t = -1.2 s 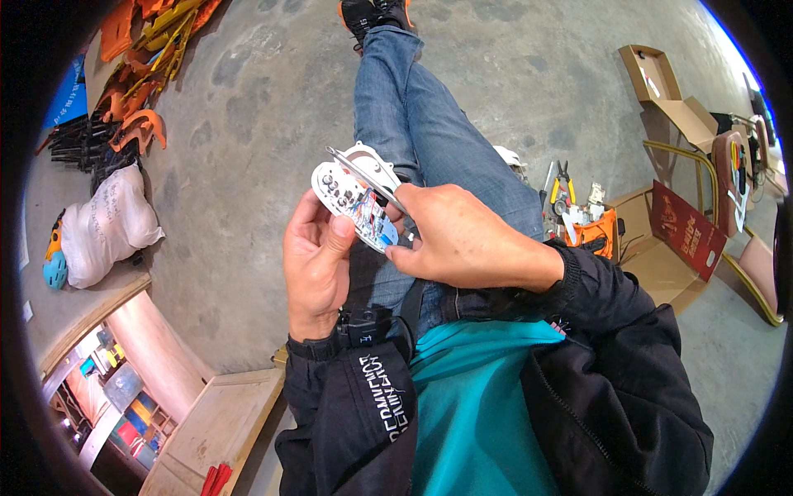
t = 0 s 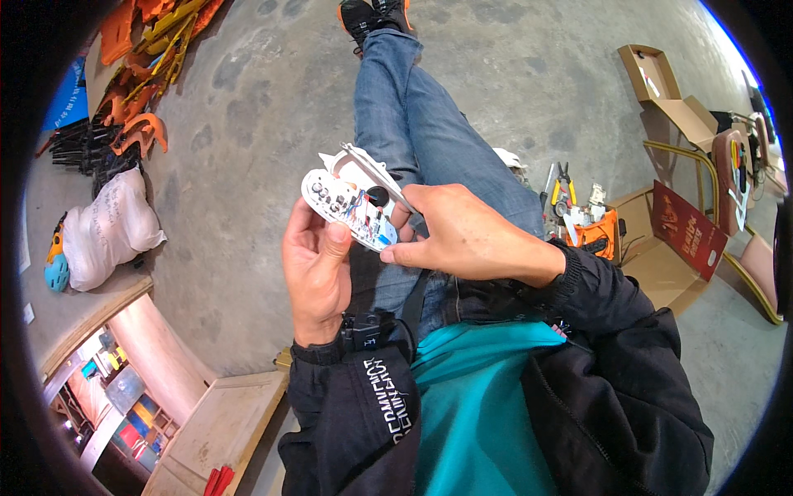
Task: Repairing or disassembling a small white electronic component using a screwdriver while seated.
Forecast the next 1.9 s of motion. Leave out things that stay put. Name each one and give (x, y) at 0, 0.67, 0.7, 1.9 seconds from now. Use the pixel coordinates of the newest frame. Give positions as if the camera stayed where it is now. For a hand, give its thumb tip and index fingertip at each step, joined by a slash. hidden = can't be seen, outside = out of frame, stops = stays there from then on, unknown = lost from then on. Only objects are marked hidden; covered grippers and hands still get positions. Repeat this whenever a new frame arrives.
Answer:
left hand: (337, 223)/(331, 180) (332, 228)/(329, 182) (332, 229)/(329, 183) (327, 237)/(340, 186)

